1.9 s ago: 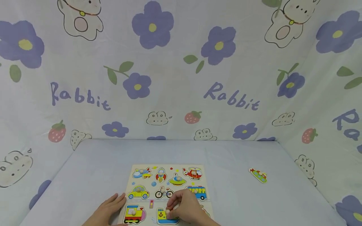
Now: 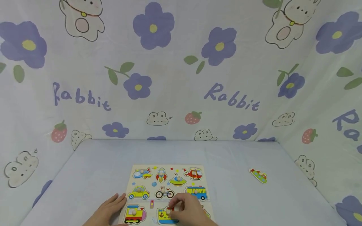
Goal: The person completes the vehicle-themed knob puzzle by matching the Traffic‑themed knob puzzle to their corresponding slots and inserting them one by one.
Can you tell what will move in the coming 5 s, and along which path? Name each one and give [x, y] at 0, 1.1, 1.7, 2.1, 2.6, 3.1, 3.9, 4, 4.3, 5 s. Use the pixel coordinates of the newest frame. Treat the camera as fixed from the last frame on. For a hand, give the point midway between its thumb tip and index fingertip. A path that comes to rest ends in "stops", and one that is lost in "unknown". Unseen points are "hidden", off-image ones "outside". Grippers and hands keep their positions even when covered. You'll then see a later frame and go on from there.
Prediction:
green submarine puzzle piece: [259, 176] [259, 176] [258, 175] [258, 175] [258, 175] [259, 176] [259, 176] [259, 176] [257, 176] [245, 174]
right hand: [173, 202] [221, 170] [246, 161] [253, 163] [254, 166] [255, 167] [256, 168] [256, 168] [254, 168] [244, 165]

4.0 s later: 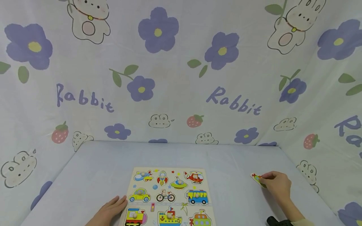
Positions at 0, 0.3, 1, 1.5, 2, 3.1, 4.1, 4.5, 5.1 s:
green submarine puzzle piece: [260, 180] [259, 180] [247, 178] [239, 178] [229, 183] [204, 218] [201, 221] stops
right hand: [257, 172] [256, 172] [245, 168] [238, 169] [228, 174] [204, 204] [200, 208] stops

